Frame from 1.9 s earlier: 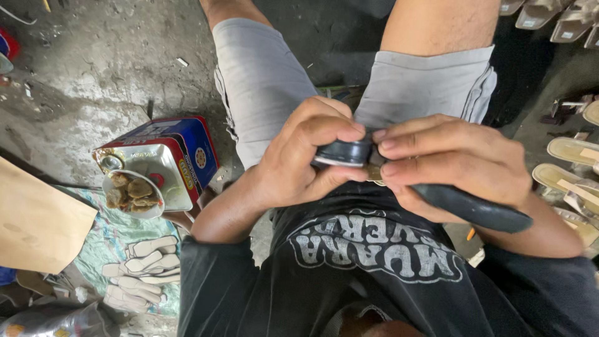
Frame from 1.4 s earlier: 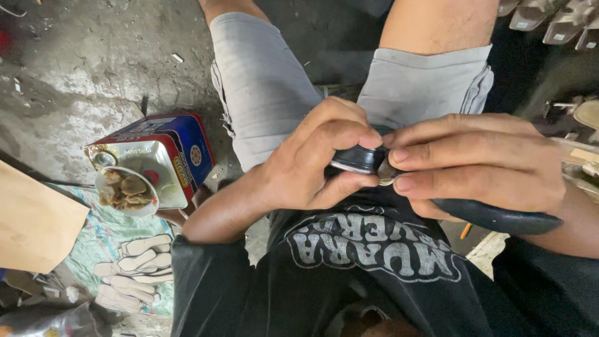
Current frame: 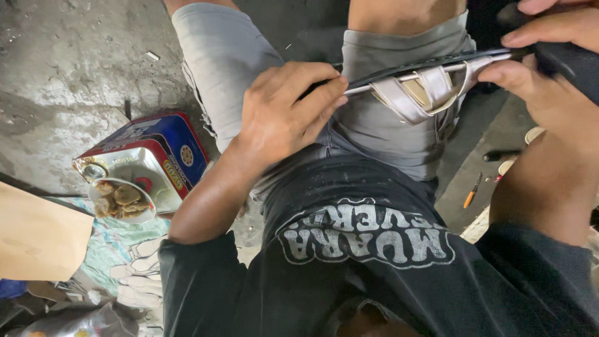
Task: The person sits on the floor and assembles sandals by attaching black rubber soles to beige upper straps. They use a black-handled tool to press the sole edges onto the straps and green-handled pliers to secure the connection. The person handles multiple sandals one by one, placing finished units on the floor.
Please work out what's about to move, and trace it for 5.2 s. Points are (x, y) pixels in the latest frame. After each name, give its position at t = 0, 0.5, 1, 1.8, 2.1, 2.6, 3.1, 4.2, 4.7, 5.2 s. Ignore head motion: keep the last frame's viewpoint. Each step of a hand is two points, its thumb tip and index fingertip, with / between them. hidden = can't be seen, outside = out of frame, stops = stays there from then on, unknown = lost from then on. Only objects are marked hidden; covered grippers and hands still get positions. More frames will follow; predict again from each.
black-handled hammer: (557, 56) outside (395, 135) (398, 145) (388, 152) (390, 146) (400, 137) (439, 136) (446, 132) (441, 147)
pale pink strappy sandal with black sole: (416, 82) (435, 49) (321, 72) (315, 106) (305, 115) (307, 122) (306, 115) (318, 107) (338, 111) (340, 117)
left hand: (344, 99)/(346, 80) (346, 87)/(344, 73) (345, 118)/(267, 5) (334, 153)/(301, 58) (324, 143)/(296, 67) (325, 141)/(301, 75) (313, 177)/(283, 52) (335, 133)/(305, 54) (355, 149)/(344, 90) (358, 142)/(351, 100)
right hand: (490, 75)/(519, 47) (531, 44)/(598, 3) (357, 147)/(373, 113) (359, 164)/(360, 151) (351, 162)/(356, 149) (352, 160)/(352, 143) (359, 152)/(361, 133) (375, 143)/(378, 120) (393, 153)/(392, 135) (386, 149)/(394, 133)

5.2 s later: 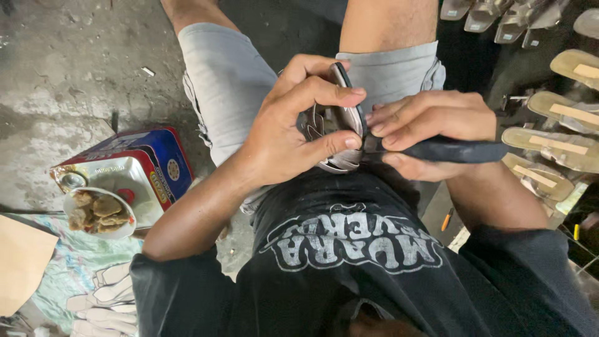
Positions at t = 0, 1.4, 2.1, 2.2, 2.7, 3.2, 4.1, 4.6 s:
black-handled hammer: (432, 149) (393, 162) (390, 160) (392, 162) (389, 162) (404, 163) (389, 177) (396, 173)
pale pink strappy sandal with black sole: (342, 120) (324, 145) (317, 142) (316, 139) (319, 139) (313, 128) (314, 130) (320, 131)
left hand: (357, 144)/(352, 104) (338, 170)/(349, 132) (337, 178)/(354, 153) (341, 179)/(353, 141) (334, 186)/(335, 116) (342, 164)/(351, 124) (326, 186)/(326, 90) (336, 184)/(336, 92)
right hand: (382, 152)/(390, 136) (361, 171)/(364, 161) (360, 175)/(362, 164) (361, 177)/(360, 166) (356, 177)/(357, 167) (363, 183)/(361, 145) (359, 188)/(359, 178) (363, 181)/(362, 173)

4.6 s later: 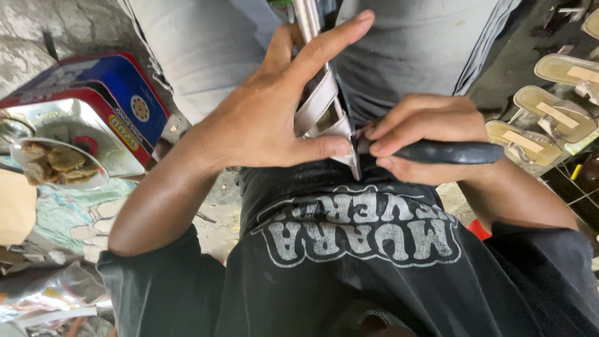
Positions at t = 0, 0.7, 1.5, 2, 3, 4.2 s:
black-handled hammer: (429, 152) (435, 138) (427, 131) (438, 110) hidden (410, 117)
pale pink strappy sandal with black sole: (326, 92) (339, 87) (343, 98) (353, 102) (377, 11) outside
left hand: (345, 162)/(355, 30) (332, 127)/(354, 27) (336, 137)/(353, 72) (342, 128)/(353, 71) (438, 49)/outside outside
right hand: (381, 158)/(381, 148) (391, 157)/(392, 143) (380, 153)/(379, 138) (390, 134)/(390, 119) (516, 72)/(529, 14) outside

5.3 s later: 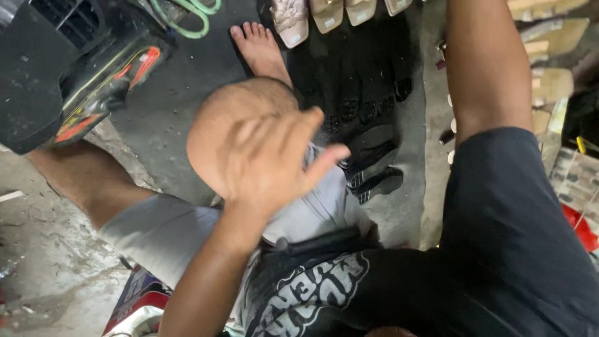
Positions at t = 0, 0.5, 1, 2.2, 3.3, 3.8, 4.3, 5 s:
green-handled scissors: (178, 11) (178, 11) (178, 11) outside (168, 55) (168, 65) (187, 77) (283, 274)
black rubber sole: (37, 61) (37, 61) (37, 61) (42, 74) (41, 35) (22, 48) (12, 143) (195, 278)
left hand: (344, 149)/(314, 114) (352, 97)/(333, 87) (338, 132)/(326, 126) (79, 89)/outside (57, 31)/outside (15, 45)/(15, 28) outside outside

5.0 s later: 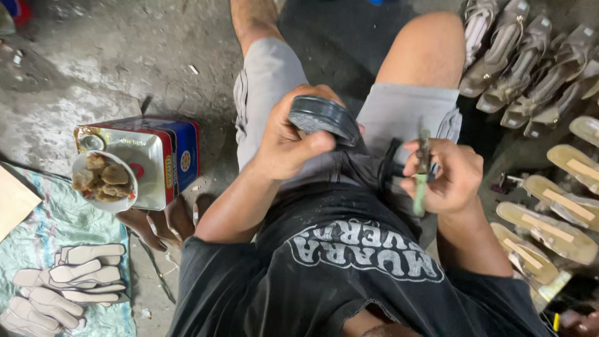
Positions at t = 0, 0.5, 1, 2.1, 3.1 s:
green-handled scissors: (422, 168) (402, 162) (457, 154) (407, 175) (408, 162)
black rubber sole: (323, 120) (327, 144) (190, 46) (293, 111) (340, 134)
left hand: (329, 143)/(332, 116) (350, 171)/(356, 138) (212, 67)/(189, 39) (348, 173)/(352, 148) (348, 137)/(343, 123)
right hand: (398, 180)/(418, 154) (394, 178)/(419, 152) (435, 153)/(450, 142) (394, 204)/(416, 173) (389, 183)/(416, 163)

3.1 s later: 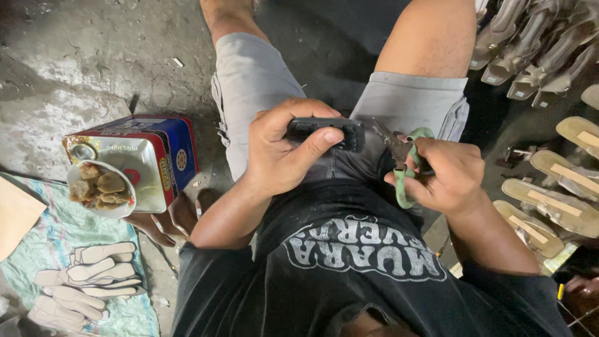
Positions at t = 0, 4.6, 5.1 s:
green-handled scissors: (402, 154) outside outside
black rubber sole: (326, 131) outside outside
left hand: (335, 132)/(329, 117) outside outside
right hand: (385, 173)/(414, 149) outside unknown

